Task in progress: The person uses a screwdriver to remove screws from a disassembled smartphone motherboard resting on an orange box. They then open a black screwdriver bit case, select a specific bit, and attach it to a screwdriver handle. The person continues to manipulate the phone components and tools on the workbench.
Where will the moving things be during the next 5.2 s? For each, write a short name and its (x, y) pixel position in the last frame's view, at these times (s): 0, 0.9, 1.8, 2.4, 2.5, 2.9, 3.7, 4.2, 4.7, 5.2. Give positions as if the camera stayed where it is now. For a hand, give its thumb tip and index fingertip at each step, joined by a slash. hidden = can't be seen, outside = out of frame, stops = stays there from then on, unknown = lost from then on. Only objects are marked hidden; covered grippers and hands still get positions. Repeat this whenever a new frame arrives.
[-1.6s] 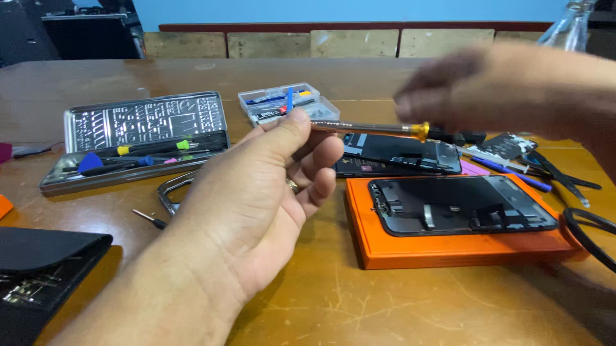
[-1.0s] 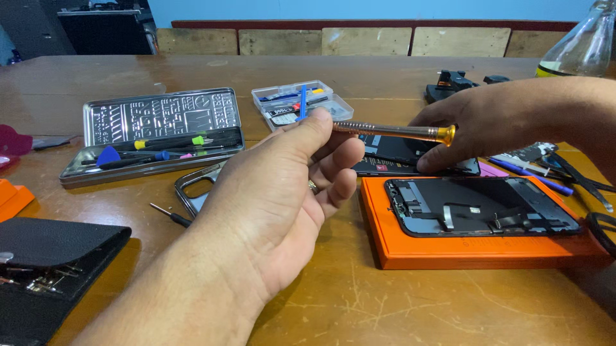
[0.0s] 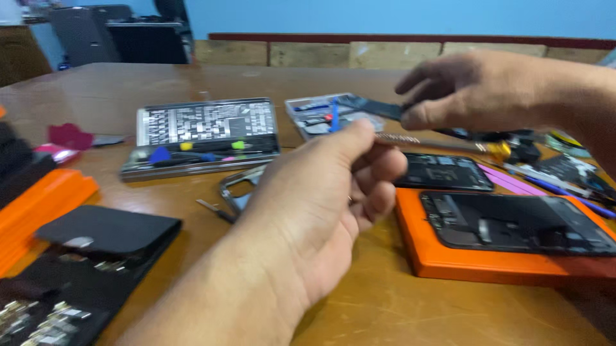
copper screwdriver handle with gold cap: (438, 145) (287, 105) (279, 144) (339, 134) (366, 125) (446, 123) (538, 108) (533, 102) (551, 92) (523, 104)
detached black phone screen: (385, 110) hidden (157, 152) (189, 152) stops
left hand: (364, 132)/(377, 146) (173, 88)/(207, 110) (179, 126)/(207, 137) (261, 123)/(278, 133) (288, 112)/(305, 118) (396, 111)/(402, 128) (474, 152)/(461, 170) (486, 135)/(480, 162) (466, 129)/(456, 162) (458, 137)/(445, 166)
right hand: (407, 123)/(409, 88) (236, 165)/(242, 150) (223, 137)/(221, 128) (279, 63)/(268, 80) (345, 60)/(324, 93) (464, 107)/(455, 126) (579, 74)/(534, 93) (561, 66)/(511, 95) (581, 57)/(549, 92) (563, 69)/(521, 98)

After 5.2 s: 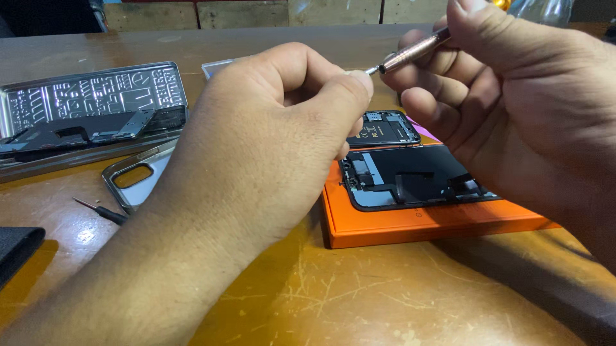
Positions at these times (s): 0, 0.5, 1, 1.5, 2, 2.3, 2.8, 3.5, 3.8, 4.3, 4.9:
copper screwdriver handle with gold cap: (435, 40) (428, 52) (428, 50) (461, 31) (421, 79) (399, 99) (395, 108) (391, 109) (393, 106) (387, 109) (385, 111)
small silver screwdriver bit: (372, 70) hidden hidden hidden (384, 148) (372, 168) (373, 176) stops
left hand: (358, 80)/(354, 117) (357, 81)/(357, 125) (360, 80)/(354, 128) (389, 75)/(377, 98) (385, 201)/(335, 144) (388, 207)/(337, 150) (392, 212)/(336, 156) (391, 217)/(338, 157) (396, 217)/(339, 166) (386, 216)/(340, 173) (389, 216)/(341, 182)
right hand: outside/(431, 33) (455, 27)/(421, 19) (455, 5)/(409, 49) outside/(451, 29) (433, 44)/(411, 40) (408, 74)/(384, 58) (400, 88)/(377, 76) (382, 105)/(387, 104) (373, 114)/(387, 38) (375, 92)/(374, 45) (383, 97)/(372, 42)

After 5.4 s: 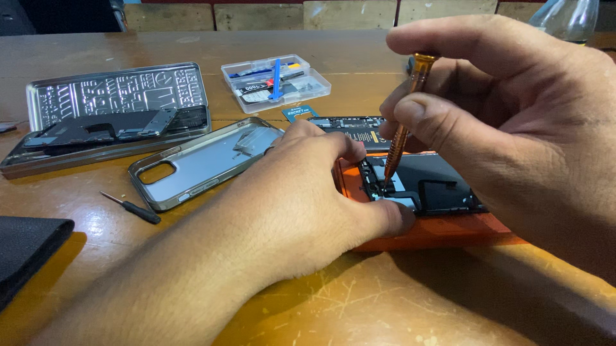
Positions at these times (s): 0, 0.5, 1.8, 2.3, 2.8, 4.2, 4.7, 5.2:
copper screwdriver handle with gold cap: (405, 119) (434, 87) (263, 206) (296, 192) stops
small silver screwdriver bit: (386, 185) (395, 169) (76, 207) outside hidden (187, 222) (184, 233) (191, 233)
black leather bit case: (27, 252) (27, 252) (27, 252) (27, 252) (11, 311) (121, 282) outside outside
left hand: (402, 223)/(353, 170) (408, 220)/(353, 161) (27, 235)/(35, 229) outside outside (134, 223)/(119, 219) (244, 173)/(210, 149) (237, 176)/(197, 145)
right hand: (412, 103)/(399, 43) (455, 66)/(430, 35) (205, 255)/(224, 238) outside outside (195, 240)/(179, 226) (188, 257)/(174, 238) (198, 258)/(180, 238)

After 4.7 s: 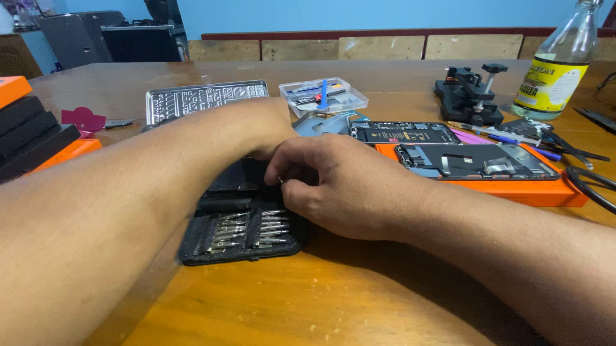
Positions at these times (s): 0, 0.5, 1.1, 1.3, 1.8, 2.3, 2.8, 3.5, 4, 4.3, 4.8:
small silver screwdriver bit: (281, 180) (284, 181) (286, 181) (284, 181) (286, 181) (279, 190) (256, 203) (257, 201) (271, 159) hidden hidden
clear plastic film with white tab: hidden hidden hidden hidden (334, 123) (336, 128) (329, 115) (307, 98) (303, 91) (299, 86) (292, 65)
left hand: (305, 158)/(277, 142) (299, 160)/(268, 139) (321, 148)/(319, 136) (320, 149)/(318, 138) (317, 115)/(309, 110) (321, 147)/(320, 138) (314, 109)/(310, 106) (288, 91)/(279, 93) (282, 89)/(272, 90) (276, 83)/(268, 88) (276, 70)/(275, 74)
right hand: (285, 193)/(272, 185) (290, 195)/(275, 187) (292, 194)/(279, 188) (291, 195)/(278, 188) (290, 193)/(277, 188) (282, 200)/(270, 189) (264, 217)/(246, 209) (264, 216)/(248, 208) (280, 176)/(258, 167) (321, 116)/(317, 125) (303, 115)/(328, 115)

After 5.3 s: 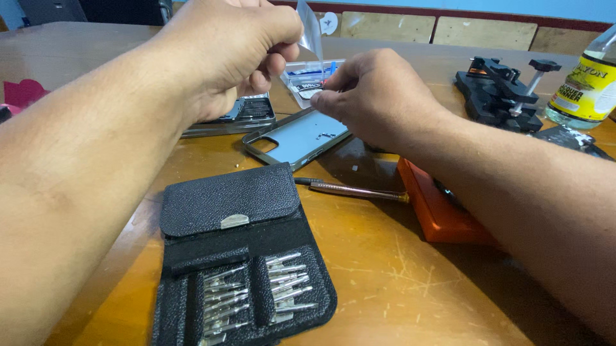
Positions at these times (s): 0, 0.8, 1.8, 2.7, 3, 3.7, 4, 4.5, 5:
small silver screwdriver bit: hidden hidden hidden hidden hidden hidden hidden (346, 128) (328, 140)
clear plastic film with white tab: (311, 33) (296, 50) (272, 80) (308, 22) (310, 66) (327, 54) (275, 96) (146, 137) (129, 153)
left hand: (299, 34)/(289, 43) (271, 52)/(270, 57) (252, 85)/(251, 88) (271, 48)/(267, 55) (277, 95)/(268, 107) (275, 60)/(275, 68) (230, 92)/(232, 97) (115, 108)/(116, 114) (152, 92)/(160, 75)
right hand: (315, 100)/(329, 98) (330, 90)/(346, 101) (351, 112)/(361, 117) (332, 51)/(331, 72) (327, 90)/(333, 111) (342, 88)/(342, 105) (342, 83)/(339, 107) (320, 98)/(323, 119) (321, 118)/(313, 124)

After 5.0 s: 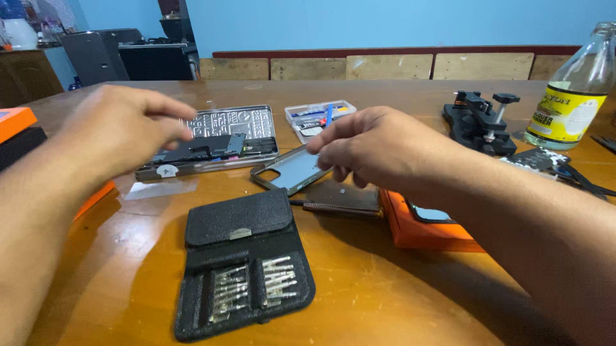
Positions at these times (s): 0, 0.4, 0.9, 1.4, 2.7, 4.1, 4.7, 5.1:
small silver screwdriver bit: (325, 171) (311, 181) (291, 196) (277, 219) (279, 216) hidden (305, 210) hidden
black leather bit case: (244, 258) (244, 258) (244, 258) (244, 258) (243, 263) (261, 248) (259, 259) (256, 264)
left hand: (182, 138)/(187, 124) (186, 133)/(185, 146) (170, 152)/(163, 155) (183, 164)/(173, 168) (255, 238)/(254, 197) (243, 181)/(233, 152) (250, 197)/(243, 185) (250, 206)/(247, 196)
right hand: (318, 153)/(312, 159) (291, 173)/(294, 173) (288, 208)/(283, 203) (277, 223)/(271, 217) (291, 218)/(285, 215) (339, 189)/(338, 179) (305, 217)/(312, 208) (305, 239)/(316, 237)

